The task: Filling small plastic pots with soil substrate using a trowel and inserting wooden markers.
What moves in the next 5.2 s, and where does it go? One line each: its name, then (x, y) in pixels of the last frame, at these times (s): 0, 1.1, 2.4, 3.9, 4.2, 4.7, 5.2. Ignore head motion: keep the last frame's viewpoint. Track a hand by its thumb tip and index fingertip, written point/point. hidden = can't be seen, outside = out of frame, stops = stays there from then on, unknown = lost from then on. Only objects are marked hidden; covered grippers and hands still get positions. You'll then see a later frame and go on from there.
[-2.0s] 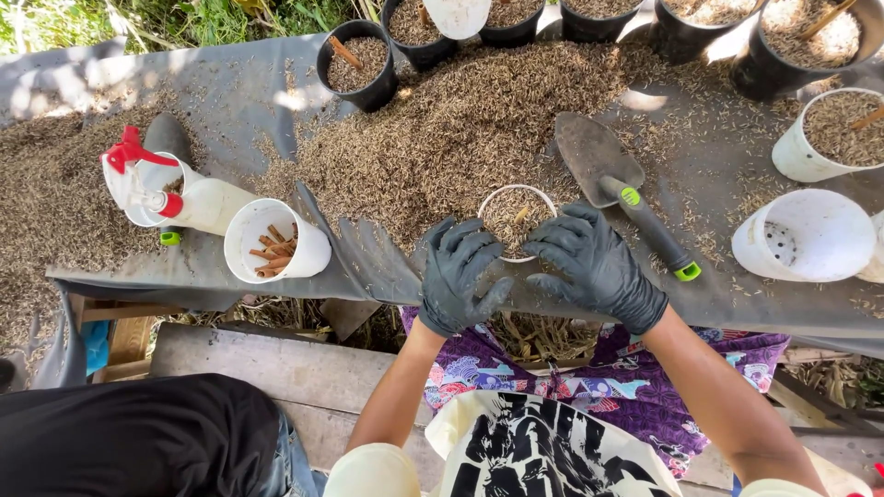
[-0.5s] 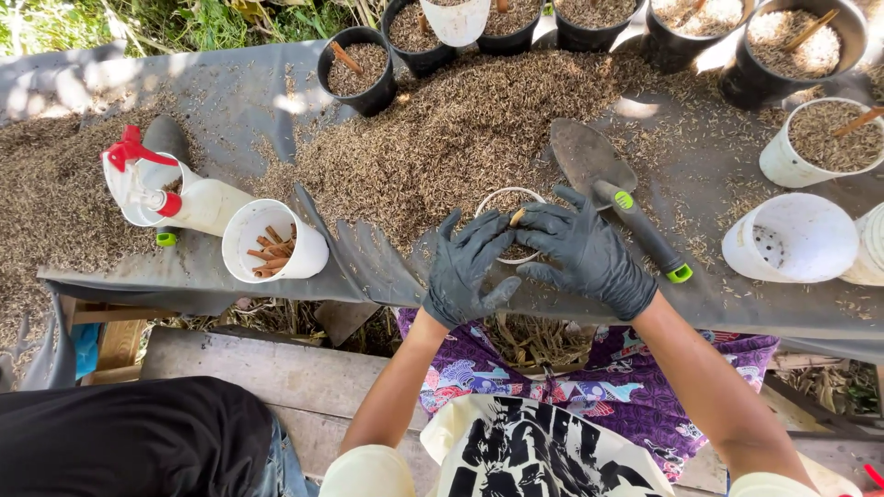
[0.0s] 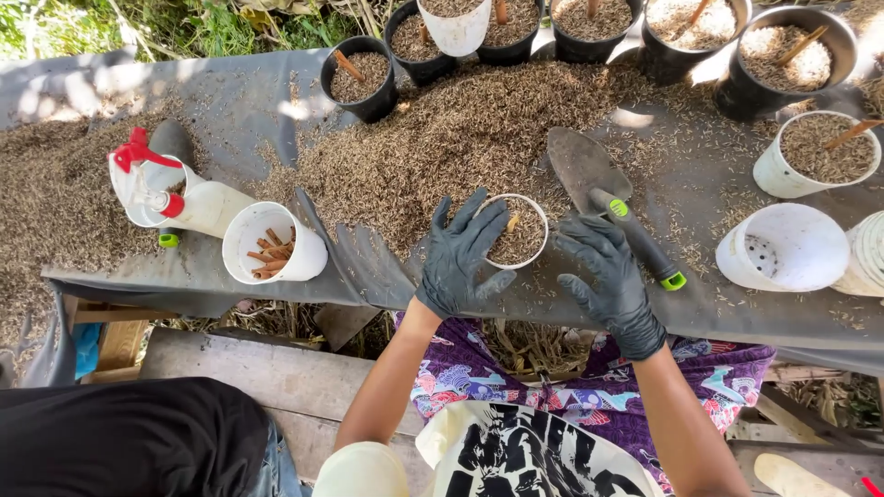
white plastic pot with soil and wooden marker: (511, 231) (511, 231) (511, 231) (503, 226) (508, 216) (549, 74) outside
left hand: (521, 276)/(512, 211) (498, 279)/(493, 243) (512, 283)/(511, 247) (505, 260)/(487, 203) (499, 246)/(465, 193) (494, 234)/(456, 196) (492, 234)/(458, 197)
right hand: (557, 276)/(554, 236) (525, 273)/(520, 241) (520, 271)/(513, 239) (531, 254)/(526, 210) (532, 248)/(533, 216) (563, 111)/(579, 81) outside

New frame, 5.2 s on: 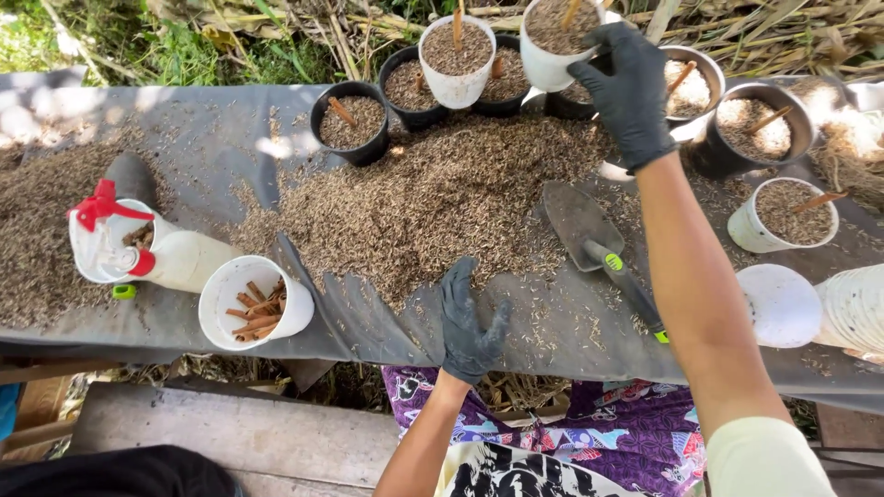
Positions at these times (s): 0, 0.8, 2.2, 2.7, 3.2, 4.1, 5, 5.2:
white plastic pot with drainage holes: (776, 306) (776, 306) (776, 306) (604, 317) (518, 311) (517, 312) (526, 312) (527, 309)
garden trowel with gray and green handle: (609, 258) (609, 258) (609, 258) (609, 258) (609, 258) (674, 178) (661, 178) (637, 200)
left hand: (504, 297)/(469, 259) (504, 297)/(471, 259) (505, 301)/(483, 268) (576, 368)/(530, 283) (534, 355)/(479, 281) (536, 344)/(479, 281) (540, 347)/(486, 281) (544, 348)/(493, 281)
right hand: (573, 62)/(587, 44) (562, 71)/(573, 57) (754, 352)/(778, 327) (633, 352)/(632, 334) (638, 311)/(655, 278) (699, 213)/(713, 199) (682, 224)/(685, 191) (666, 249)/(675, 225)

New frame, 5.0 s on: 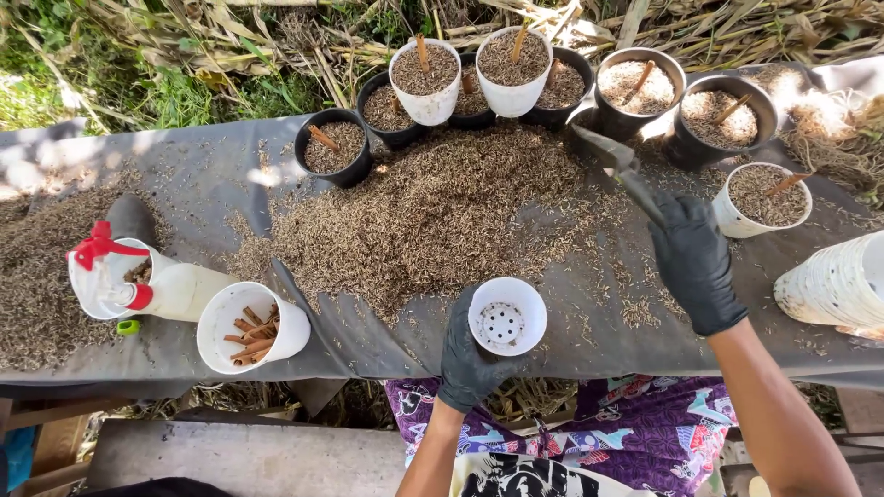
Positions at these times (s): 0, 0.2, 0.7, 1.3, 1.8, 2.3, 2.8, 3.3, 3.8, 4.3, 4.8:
garden trowel with gray and green handle: (627, 175) (607, 198) (693, 188) (672, 187) (604, 181) (573, 158) (579, 169) (550, 159) (560, 168) (585, 180) (609, 181)
left hand: (525, 350)/(467, 289) (528, 351)/(473, 289) (534, 353)/(475, 291) (526, 356)/(469, 291) (529, 362)/(471, 290) (532, 363)/(474, 287) (533, 366)/(476, 289) (532, 370)/(477, 290) (533, 367)/(480, 289) (535, 362)/(480, 288) (531, 356)/(477, 291)
right hand: (654, 218)/(653, 185) (642, 244)/(648, 220) (734, 240)/(696, 196) (705, 221)/(680, 185) (637, 225)/(635, 196) (590, 191)/(596, 176) (611, 204)/(612, 185) (553, 177)/(563, 169) (564, 189)/(562, 173) (612, 212)/(602, 191) (645, 224)/(650, 197)

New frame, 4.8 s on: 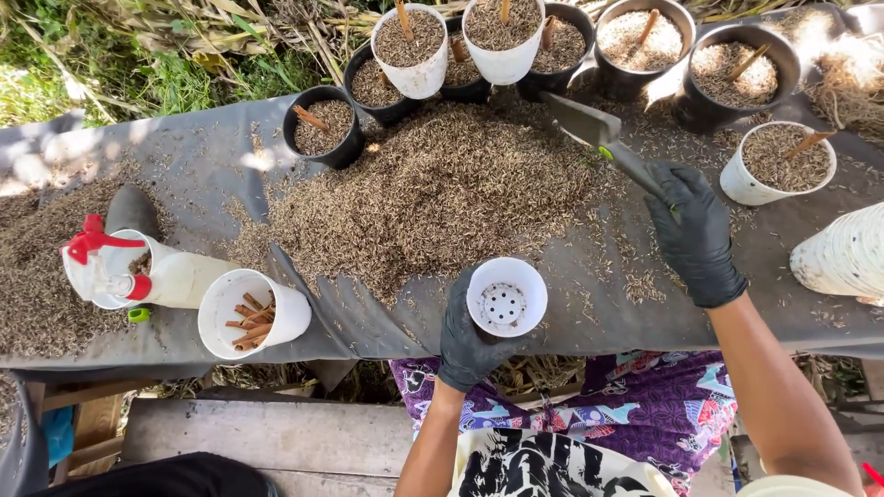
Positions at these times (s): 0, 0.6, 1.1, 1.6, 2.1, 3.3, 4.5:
white plastic pot with drainage holes: (506, 297) (503, 296) (504, 299) (504, 300) (491, 290) (498, 267) (486, 292)
garden trowel with gray and green handle: (608, 150) (569, 186) (551, 195) (549, 190) (594, 196) (649, 172) (527, 225)
left hand: (526, 336)/(470, 272) (526, 343)/(466, 268) (526, 347)/(462, 271) (524, 350)/(462, 273) (513, 321)/(445, 266) (525, 295)/(450, 251) (515, 333)/(443, 269)
right hand: (650, 194)/(654, 165) (611, 230)/(614, 207) (608, 211)/(598, 198) (587, 215)/(589, 187) (642, 224)/(639, 192) (746, 174)/(733, 129) (572, 244)/(576, 221)

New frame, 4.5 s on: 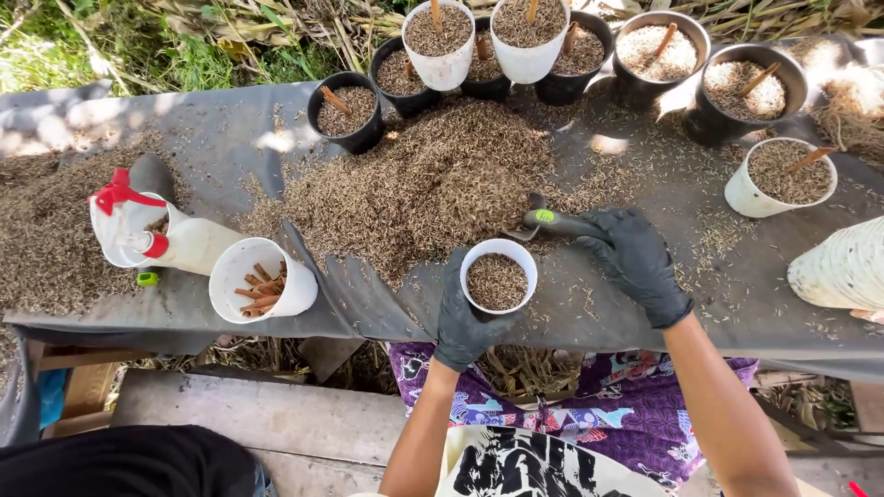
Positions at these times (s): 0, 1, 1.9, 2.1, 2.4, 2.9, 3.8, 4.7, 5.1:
white plastic pot with drainage holes: (497, 276) (531, 258) (543, 257) (526, 257) (512, 262) (514, 259) (504, 261) (482, 274) (474, 276)
garden trowel with gray and green handle: (540, 218) (621, 235) (678, 179) (712, 160) (687, 210) (587, 211) (621, 243) (599, 206) (578, 224)
left hand: (522, 318)/(458, 250) (558, 286)/(486, 232) (569, 292)/(500, 231) (554, 293)/(485, 234) (538, 297)/(471, 235) (538, 292)/(474, 232) (530, 294)/(457, 234) (510, 307)/(441, 252) (500, 309)/(432, 252)
right hand: (583, 240)/(588, 218) (701, 240)/(686, 201) (776, 186)/(760, 121) (807, 176)/(815, 121) (756, 228)/(763, 191) (635, 228)/(636, 210) (690, 258)/(701, 233) (638, 232)/(649, 216) (620, 248)/(631, 229)

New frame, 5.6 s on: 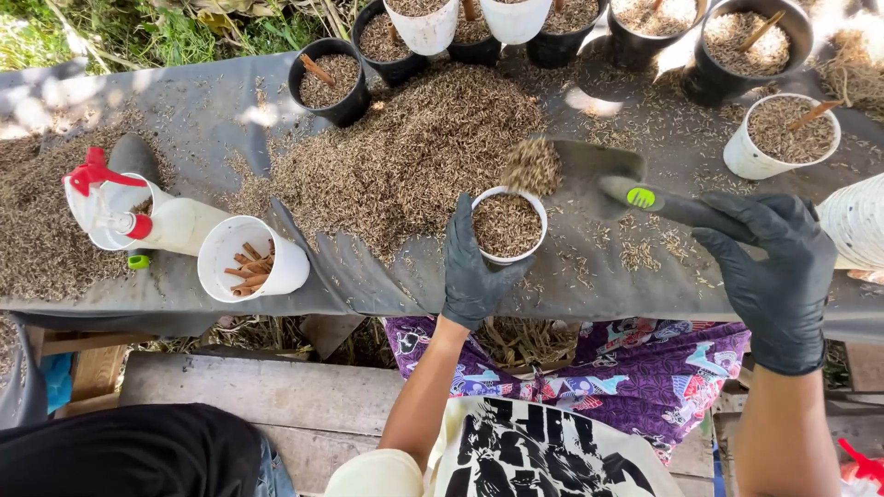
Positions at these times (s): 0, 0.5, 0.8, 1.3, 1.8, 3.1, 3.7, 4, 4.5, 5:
white plastic pot with drainage holes: (506, 225) (513, 220) (534, 232) (544, 238) (554, 242) (547, 250) stops
garden trowel with gray and green handle: (634, 195) (647, 193) (610, 158) (608, 151) (616, 148) stops
left hand: (533, 258)/(463, 198) (541, 255)/(472, 197) (556, 272)/(500, 202) (557, 276)/(515, 200) (569, 288)/(521, 209) (559, 310)/(552, 265) (555, 303)/(543, 251) (550, 298)/(540, 248) (550, 298)/(539, 248) (562, 297)/(551, 246)
right hand: (695, 227)/(717, 195) (702, 227)/(724, 199) (662, 192)/(669, 166) (652, 192)/(658, 171) (579, 233)/(595, 193) (586, 290)/(567, 258) (559, 289)/(548, 256) (561, 293)/(553, 252) (557, 300)/(552, 250) (558, 292)/(573, 230)

